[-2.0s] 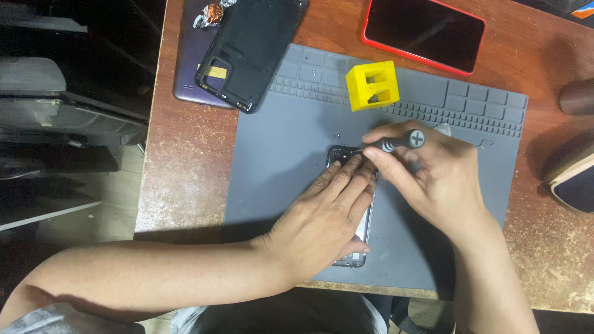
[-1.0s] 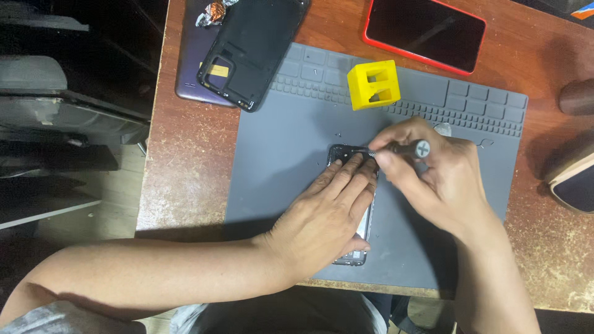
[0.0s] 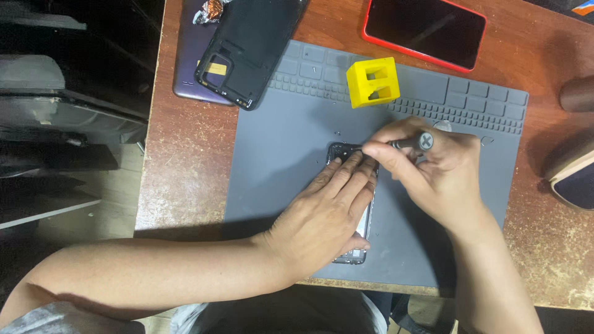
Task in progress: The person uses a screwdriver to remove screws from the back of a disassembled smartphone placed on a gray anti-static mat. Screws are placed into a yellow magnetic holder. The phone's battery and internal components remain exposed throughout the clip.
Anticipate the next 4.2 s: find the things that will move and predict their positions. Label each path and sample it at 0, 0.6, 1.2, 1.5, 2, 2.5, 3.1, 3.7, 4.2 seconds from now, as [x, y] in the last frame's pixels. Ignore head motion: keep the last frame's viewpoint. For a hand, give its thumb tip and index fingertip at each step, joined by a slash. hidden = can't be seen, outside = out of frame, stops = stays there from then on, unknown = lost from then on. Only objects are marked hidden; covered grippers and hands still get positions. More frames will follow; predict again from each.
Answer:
gray precision screwdriver: [399, 144] [395, 148] [392, 150] [390, 145] [387, 149] [392, 146] [389, 144] [395, 135] [408, 125]
right hand: [370, 144]/[377, 141] [360, 153]/[369, 149] [369, 151]/[373, 148] [356, 148]/[382, 139] [356, 161]/[373, 139] [365, 158]/[366, 143] [360, 154]/[380, 140] [367, 147]/[384, 135] [385, 126]/[395, 137]

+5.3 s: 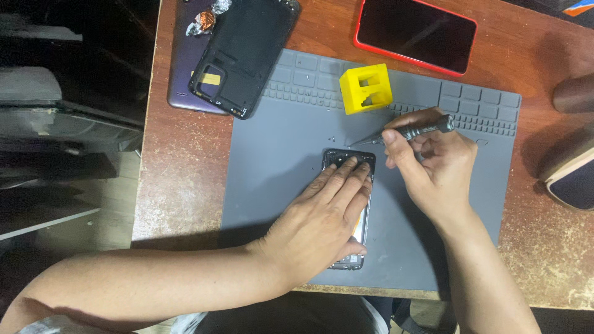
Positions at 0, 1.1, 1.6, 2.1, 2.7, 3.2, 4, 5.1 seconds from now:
gray precision screwdriver: [403, 133] [412, 124] [408, 126] [407, 126] [407, 130] [409, 130] [410, 129] [413, 132]
left hand: [363, 253]/[367, 180] [358, 188]/[360, 163] [354, 148]/[351, 145] [351, 144]/[345, 144] [359, 159]/[355, 152] stops
right hand: [389, 130]/[392, 150] [397, 121]/[399, 126] [397, 123]/[397, 127] [400, 122]/[399, 124] [400, 124]/[400, 132] [401, 123]/[400, 130] [402, 121]/[405, 128] [401, 128]/[403, 135]

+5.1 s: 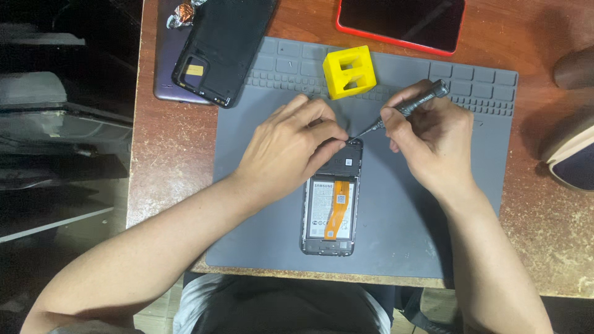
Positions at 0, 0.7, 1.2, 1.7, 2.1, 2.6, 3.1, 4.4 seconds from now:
gray precision screwdriver: [398, 112] [398, 117] [394, 125] [385, 127] [374, 119] [390, 128] [384, 120] [377, 128]
left hand: [343, 143]/[342, 138] [342, 143]/[341, 138] [344, 143]/[342, 136] [380, 150]/[380, 121] [365, 148]/[373, 116] [369, 141]/[378, 113] [364, 140]/[380, 109] [372, 148]/[376, 112]
right hand: [386, 109]/[388, 116] [382, 117]/[385, 121] [365, 125]/[393, 147] [356, 135]/[380, 127] [362, 131]/[388, 139] [360, 138]/[381, 106] [369, 129]/[380, 132] [359, 135]/[385, 133]

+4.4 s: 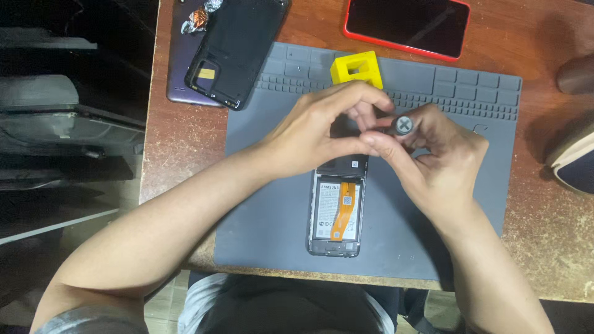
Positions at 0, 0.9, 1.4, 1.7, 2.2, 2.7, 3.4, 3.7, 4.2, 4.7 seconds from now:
gray precision screwdriver: [385, 131] [395, 127] [394, 132] [415, 120] [398, 116] [408, 109] [410, 115] stops
left hand: [381, 151]/[385, 115] [375, 146]/[391, 109] [372, 148]/[380, 120] [366, 126]/[377, 105] [362, 119]/[370, 101] [364, 125]/[373, 109] [366, 136]/[374, 121] [365, 138]/[373, 121] [364, 139]/[372, 125] [364, 136]/[373, 132]
right hand: [368, 138]/[393, 136] [371, 135]/[382, 124] [367, 140]/[393, 127] [386, 118]/[408, 117] [384, 112]/[401, 111] [406, 100]/[417, 103] [410, 101]/[413, 106] [411, 100]/[412, 106] [409, 103]/[410, 105] [409, 99]/[403, 104]

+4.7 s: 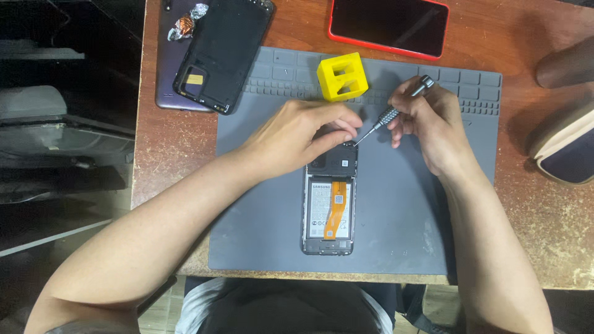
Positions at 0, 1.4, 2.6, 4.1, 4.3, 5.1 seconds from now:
gray precision screwdriver: [393, 112] [390, 111] [395, 120] [385, 128] [386, 120] [382, 126]
left hand: [350, 134]/[359, 130] [350, 139]/[354, 139] [382, 147]/[387, 120] [380, 147]/[388, 115] [374, 140]/[389, 112] [372, 147]/[390, 110]
right hand: [393, 97]/[388, 102] [390, 93]/[388, 101] [371, 116]/[394, 115] [365, 132]/[379, 122] [379, 131]/[380, 128] [366, 136]/[382, 128]

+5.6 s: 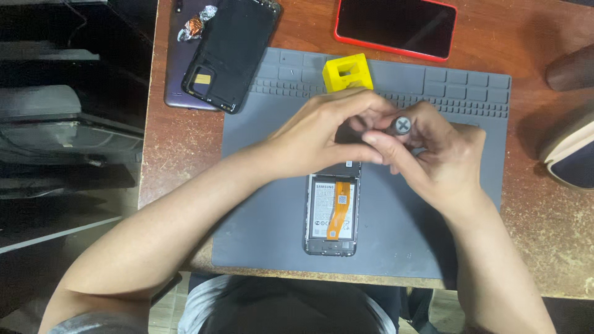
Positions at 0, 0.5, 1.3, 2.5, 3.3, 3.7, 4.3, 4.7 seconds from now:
gray precision screwdriver: [386, 132] [392, 129] [390, 134] [385, 133] [394, 125] [381, 121] [368, 125] [376, 119]
left hand: [385, 168]/[397, 116] [383, 148]/[388, 113] [381, 147]/[388, 116] [380, 158]/[396, 105] [349, 80]/[356, 66] [348, 84]/[353, 71] [349, 86]/[355, 77] [350, 86]/[357, 79]
right hand: [372, 136]/[389, 126] [372, 136]/[395, 129] [369, 141]/[390, 128] [369, 141]/[394, 144] [374, 126]/[383, 113] [372, 124]/[372, 115] [359, 130]/[359, 120] [365, 121]/[366, 114]

